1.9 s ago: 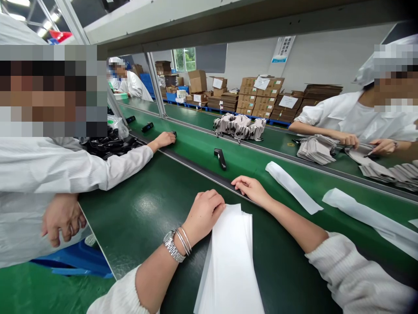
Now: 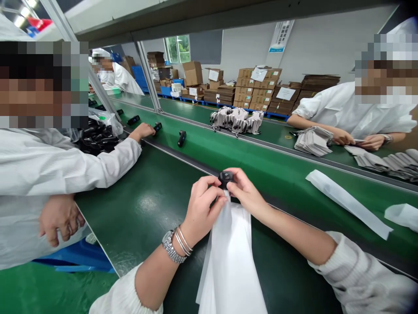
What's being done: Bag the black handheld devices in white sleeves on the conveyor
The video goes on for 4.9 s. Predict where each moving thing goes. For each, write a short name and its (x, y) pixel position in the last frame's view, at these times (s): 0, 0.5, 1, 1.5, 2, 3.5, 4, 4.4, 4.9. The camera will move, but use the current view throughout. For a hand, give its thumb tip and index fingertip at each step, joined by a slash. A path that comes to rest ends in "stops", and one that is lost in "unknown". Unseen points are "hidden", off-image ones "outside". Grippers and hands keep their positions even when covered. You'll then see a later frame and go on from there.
black handheld device: (182, 138) (182, 138) (182, 138) (182, 138) (182, 138) (243, 167) hidden hidden hidden
white sleeve: (229, 244) (258, 196) (274, 178) (278, 180) (343, 196) (343, 196) (343, 196) (343, 196) hidden
white sleeve: hidden hidden hidden hidden hidden (234, 248) (229, 245) (256, 188) (272, 191)
left hand: (222, 196)/(223, 199) (212, 185)/(213, 190) (217, 192)/(219, 196) (218, 195)/(220, 198) (222, 217)/(212, 211) (226, 200)/(227, 203) (217, 190)/(217, 195) (213, 189)/(215, 195) (218, 201)/(221, 202)
right hand: (226, 183)/(224, 173) (250, 157)/(244, 162) (270, 155)/(273, 159) (274, 156)/(275, 160) (239, 160)/(238, 154) (239, 172)/(251, 147) (221, 201)/(216, 206) (261, 152)/(258, 157) (248, 170)/(246, 169)

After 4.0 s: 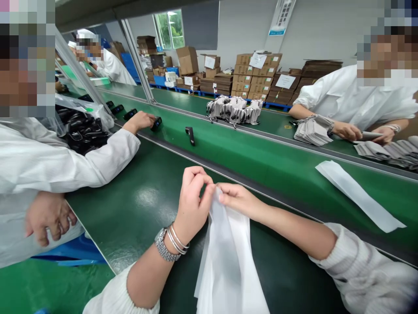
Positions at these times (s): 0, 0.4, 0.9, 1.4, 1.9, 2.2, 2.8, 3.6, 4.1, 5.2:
black handheld device: (190, 135) (190, 135) (190, 135) (190, 135) (190, 135) (190, 135) (223, 149) (223, 165) hidden hidden
white sleeve: (225, 249) (255, 186) (276, 189) (276, 189) (276, 189) (276, 189) (276, 189) (276, 189) (276, 189) hidden
white sleeve: hidden hidden hidden hidden hidden hidden (223, 233) (227, 251) (218, 255) (292, 177)
left hand: (213, 186)/(213, 190) (209, 185)/(211, 191) (215, 196)/(218, 197) (217, 198)/(219, 197) (217, 198)/(219, 198) (223, 207)/(213, 199) (217, 200)/(215, 205) (223, 199)/(220, 198) (213, 185)/(211, 189) (217, 200)/(209, 199)
right hand: (218, 197)/(212, 202) (260, 143)/(257, 149) (246, 162)/(244, 162) (234, 176)/(233, 177) (234, 175)/(233, 177) (234, 175)/(233, 176) (228, 152)/(233, 145) (229, 167)/(241, 138) (214, 198)/(210, 203) (241, 165)/(237, 168)

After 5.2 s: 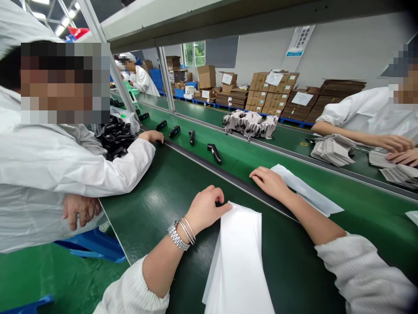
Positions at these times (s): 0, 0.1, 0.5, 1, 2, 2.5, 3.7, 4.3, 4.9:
black handheld device: (214, 154) (214, 154) (214, 154) (232, 160) hidden hidden hidden hidden hidden
black handheld device: (192, 137) (192, 137) (192, 137) (192, 137) (192, 137) (192, 137) (240, 153) (255, 172) hidden
white sleeve: hidden hidden (236, 250) (237, 251) (243, 248) hidden (392, 226) stops
left hand: (231, 207)/(223, 205) (231, 213)/(223, 209) (231, 203)/(229, 210) (235, 204)/(232, 207) (228, 192)/(228, 197) (231, 197)/(233, 201) (233, 202)/(227, 212) (237, 203)/(233, 204) (226, 188)/(224, 193)
right hand: (255, 176)/(251, 179) (255, 176)/(251, 179) (233, 166)/(232, 162) (233, 164)/(238, 149) (235, 200)/(230, 201) unknown

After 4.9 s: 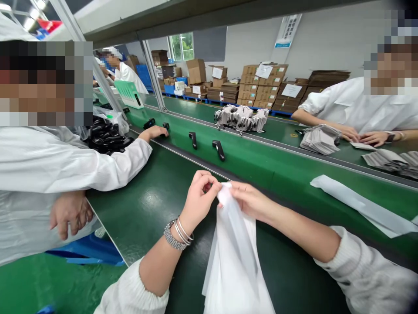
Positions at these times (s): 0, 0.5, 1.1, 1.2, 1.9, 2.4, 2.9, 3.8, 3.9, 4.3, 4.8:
black handheld device: (219, 150) (219, 150) (245, 166) (244, 171) (247, 173) (235, 192) hidden hidden hidden hidden hidden
black handheld device: (193, 140) (193, 140) (193, 140) (193, 140) (193, 140) (193, 140) (193, 140) (244, 174) (236, 178) hidden hidden
black handheld device: (166, 128) (166, 128) (166, 128) (166, 128) (166, 128) (166, 128) (166, 128) (166, 128) (166, 128) (166, 128) (215, 148)
white sleeve: (236, 240) (372, 207) stops
white sleeve: hidden hidden (235, 254) (237, 254) (241, 252) (242, 245) (269, 170) (292, 174) stops
white sleeve: hidden hidden hidden hidden hidden hidden hidden (237, 254) (241, 251) (252, 209) (266, 163)
left hand: (219, 184)/(218, 189) (225, 204)/(220, 211) (233, 203)/(226, 204) (235, 205)/(227, 205) (238, 204)/(231, 205) (227, 190)/(227, 195) (228, 198)/(220, 196) (236, 202)/(233, 203) (235, 199)/(233, 201) (221, 185)/(220, 191) (226, 197)/(223, 205)
right hand: (229, 189)/(222, 190) (234, 157)/(235, 151) (242, 172)/(251, 149) (241, 178)/(251, 152) (242, 180)/(254, 151) (231, 200)/(221, 196) (258, 147)/(255, 155) (241, 181)/(249, 152) (237, 184)/(235, 167) (240, 171)/(234, 177) (219, 157)/(218, 148)

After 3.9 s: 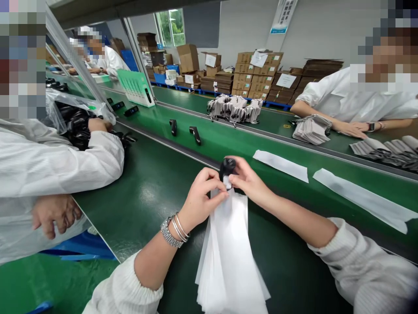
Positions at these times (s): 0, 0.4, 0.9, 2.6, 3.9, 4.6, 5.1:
black handheld device: (195, 134) (195, 134) (207, 141) hidden hidden hidden hidden
black handheld device: (173, 126) (173, 126) (173, 126) (173, 126) (228, 171) hidden hidden
white sleeve: (232, 244) (244, 202) outside stops
white sleeve: hidden hidden (224, 233) (260, 165) outside stops
white sleeve: hidden hidden hidden hidden (225, 240) (272, 200) (330, 155)
left hand: (226, 192)/(225, 194) (212, 179)/(211, 185) (217, 190)/(215, 198) (221, 198)/(214, 193) (229, 201)/(223, 201) (214, 176)/(211, 178) (222, 183)/(219, 183)
right hand: (228, 178)/(227, 160) (231, 164)/(226, 170) (212, 151)/(210, 141) (248, 134)/(249, 141) (227, 178)/(234, 151) (233, 147)/(229, 155) (232, 159)/(227, 158)

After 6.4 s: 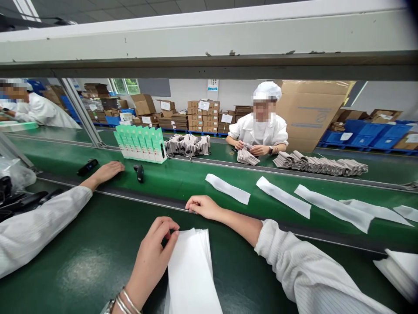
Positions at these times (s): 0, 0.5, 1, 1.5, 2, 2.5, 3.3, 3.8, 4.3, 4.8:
black handheld device: (139, 173) (139, 173) (139, 173) (139, 173) (139, 173) (162, 189) hidden hidden hidden hidden
black handheld device: (110, 182) (110, 182) (110, 182) (110, 182) (110, 182) (110, 182) (110, 182) (164, 182) (176, 192) (157, 233)
white sleeve: hidden hidden hidden hidden (174, 303) (173, 297) (157, 300) (185, 194) stops
white sleeve: hidden hidden hidden hidden hidden hidden hidden hidden (189, 299) (180, 298)
left hand: (178, 231)/(178, 232) (176, 234)/(179, 235) (175, 236)/(179, 235) (175, 238)/(179, 239) (176, 239)/(175, 248) (175, 238)/(175, 242) (162, 227)/(164, 235) (176, 246)/(172, 255) (176, 238)/(176, 243) (168, 232)/(168, 238)
right hand: (191, 207)/(187, 210) (190, 209)/(187, 212) (190, 210)/(187, 212) (190, 211)/(187, 213) (182, 198)/(182, 193) (179, 188)/(181, 174) (168, 230)/(170, 243) (172, 186)/(171, 179) (178, 196)/(185, 175) (174, 230)/(168, 231)

